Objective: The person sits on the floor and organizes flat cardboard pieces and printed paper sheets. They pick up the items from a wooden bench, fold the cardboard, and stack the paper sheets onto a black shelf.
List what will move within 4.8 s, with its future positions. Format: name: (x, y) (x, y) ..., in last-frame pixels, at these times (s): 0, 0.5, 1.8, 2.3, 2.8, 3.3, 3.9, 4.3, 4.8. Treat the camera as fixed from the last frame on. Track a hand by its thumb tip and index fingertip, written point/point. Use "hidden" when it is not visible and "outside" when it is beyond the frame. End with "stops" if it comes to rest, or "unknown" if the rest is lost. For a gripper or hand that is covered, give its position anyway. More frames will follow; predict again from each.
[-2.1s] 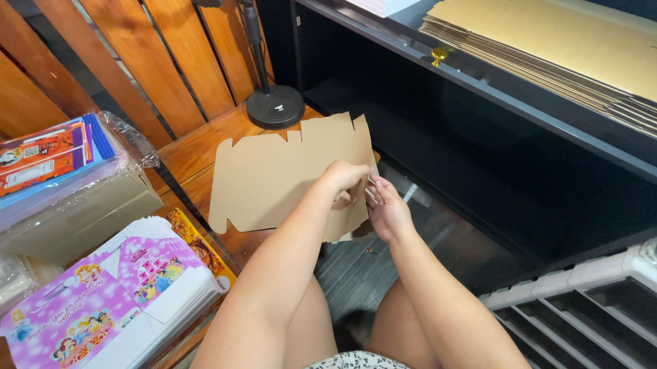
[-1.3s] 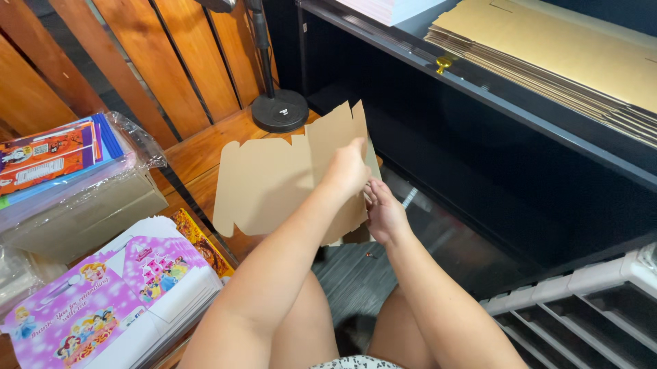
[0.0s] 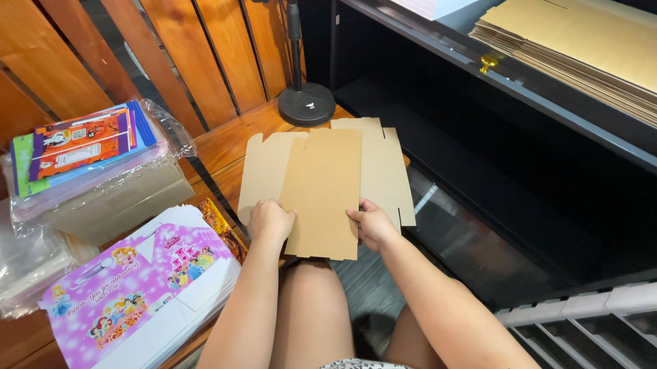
brown die-cut cardboard box blank: (322, 193) (344, 192) (341, 170) (340, 172) (342, 147) (432, 69) outside (655, 23) (645, 39)
left hand: (292, 212)/(279, 208) (302, 190)/(271, 177) (299, 194)/(272, 189) (301, 202)/(294, 187) (289, 190)/(279, 174) (350, 145)/(336, 120) (572, 36)/outside (572, 20)/outside (553, 34)/(550, 19)
right hand: (347, 210)/(347, 199) (383, 208)/(378, 196) (391, 201)/(413, 198) (395, 210)/(398, 191) (408, 192)/(412, 164) (558, 163)/(572, 121) outside outside outside

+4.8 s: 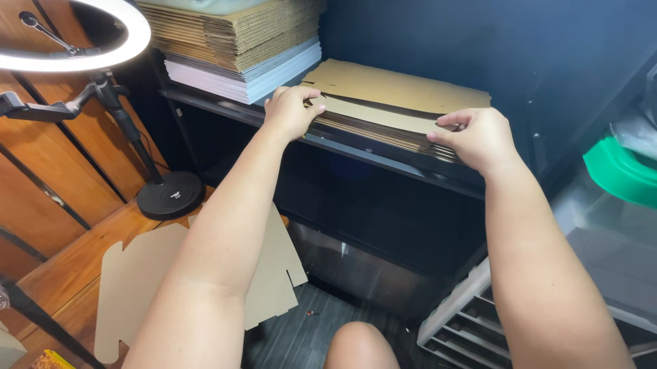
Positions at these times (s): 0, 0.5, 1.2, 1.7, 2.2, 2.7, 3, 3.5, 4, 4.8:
brown die-cut cardboard box blank: (395, 94) (394, 94) (395, 95) (378, 103) stops
brown die-cut cardboard box blank: (259, 272) (259, 272) (259, 272) (259, 272) (259, 272) (193, 272) (189, 275) (195, 271) (182, 275) (174, 277)
left hand: (321, 106)/(318, 95) (313, 103)/(317, 98) (316, 106)/(317, 103) (251, 189)/(244, 179) (172, 293)/(167, 289) (185, 297)/(171, 290) (195, 297)/(167, 287) (203, 295)/(195, 286) (263, 243)/(252, 261) (226, 245)/(230, 231)
right hand: (427, 133)/(441, 120) (429, 136)/(435, 127) (429, 137)/(438, 130) (334, 195)/(335, 186) (290, 259)/(291, 254) (295, 270)/(304, 261) (289, 276)/(296, 266) (303, 261)/(297, 258) (271, 259)/(258, 245) (258, 268)/(250, 257)

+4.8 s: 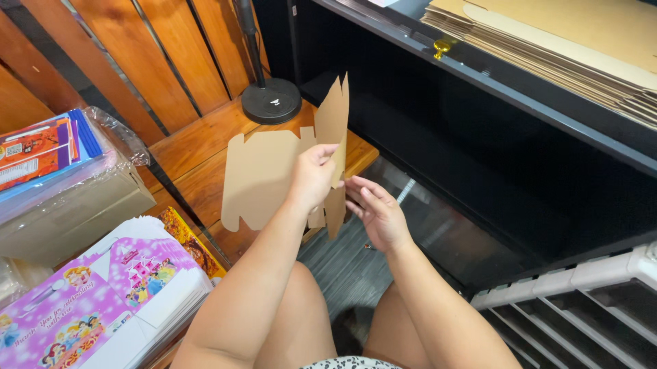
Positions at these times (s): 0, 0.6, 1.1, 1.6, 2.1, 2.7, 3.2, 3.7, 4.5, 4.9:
brown die-cut cardboard box blank: (293, 174) (310, 182) (308, 188) (334, 173) (320, 178) (317, 162) (315, 90) outside outside outside
left hand: (334, 158)/(338, 145) (262, 193)/(264, 171) (275, 199)/(258, 188) (275, 190)/(261, 187) (266, 206)/(253, 200) (250, 194)/(236, 188) (223, 163)/(205, 151) (350, 57)/(346, 46) outside outside
right hand: (361, 188)/(353, 176) (350, 198)/(353, 196) (329, 204)/(333, 200) (313, 197)/(318, 194) (372, 196)/(378, 197) (374, 185)/(382, 181) (405, 146)/(411, 138) (647, 76)/(653, 78) outside outside

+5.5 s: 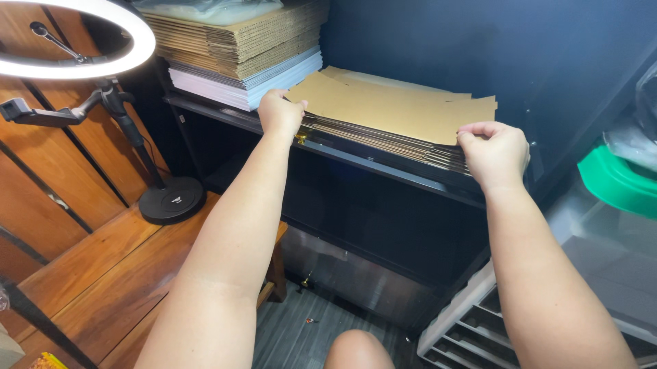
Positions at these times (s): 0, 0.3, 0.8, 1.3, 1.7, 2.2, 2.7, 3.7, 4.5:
brown die-cut cardboard box blank: (392, 105) (392, 106) (389, 108) (361, 113) stops
stack of printed flat gift boxes: outside outside outside outside outside outside outside outside (109, 342)
pink princess-print flat box sheet: outside outside outside outside outside outside outside outside (133, 324)
left hand: (301, 104)/(287, 98) (302, 106)/(285, 101) (301, 106)/(283, 99) (294, 128)/(285, 120) (272, 277)/(270, 268) outside outside outside (113, 368)/outside
right hand: (467, 137)/(463, 130) (464, 137)/(464, 131) (452, 143)/(449, 143) (444, 144)/(448, 136) (337, 212)/(335, 210) (214, 287)/(208, 281) outside outside (251, 289)/(257, 290)

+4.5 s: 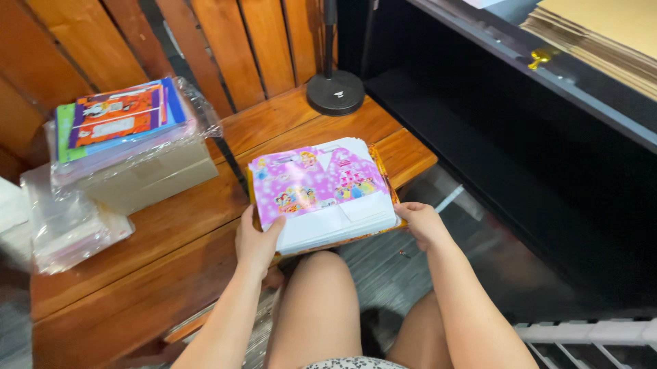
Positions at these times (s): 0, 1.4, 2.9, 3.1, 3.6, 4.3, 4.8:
stack of printed flat gift boxes: (323, 200) (373, 156) (589, 167) stops
pink princess-print flat box sheet: (321, 192) (356, 157) (356, 153) (355, 149) (366, 122) outside outside
left hand: (285, 218)/(253, 205) (310, 182)/(297, 170) (312, 172)/(300, 154) (312, 172)/(298, 156) (310, 160)/(297, 140) (541, 66)/outside outside
right hand: (393, 204)/(395, 207) (406, 182)/(418, 166) (396, 188)/(412, 170) (402, 183)/(417, 165) (436, 163)/(443, 148) outside outside

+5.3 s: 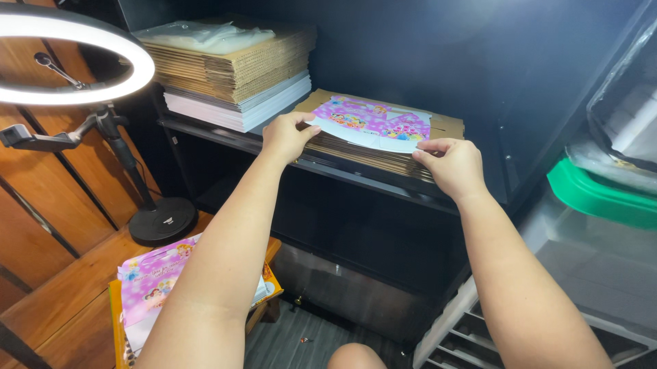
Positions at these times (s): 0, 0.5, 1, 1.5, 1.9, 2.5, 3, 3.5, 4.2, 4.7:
pink princess-print flat box sheet: (157, 277) (157, 277) (157, 277) (157, 277) (157, 277) (157, 277) (157, 277) (174, 288) (169, 283) (169, 282)
left hand: (318, 127)/(314, 115) (317, 135)/(314, 125) (314, 135)/(315, 133) (304, 139)/(304, 130) (200, 257)/(192, 247) (162, 321)/(136, 312) (155, 325)/(125, 316) (147, 328)/(109, 321) (133, 315)/(108, 304) (124, 326)/(98, 313)
right hand: (418, 154)/(420, 144) (415, 158)/(418, 151) (416, 160)/(417, 158) (421, 146)/(424, 142) (339, 199)/(338, 197) (227, 300)/(227, 280) (223, 303)/(227, 285) (223, 303)/(227, 285) (222, 302)/(227, 284) (238, 282)/(248, 263)

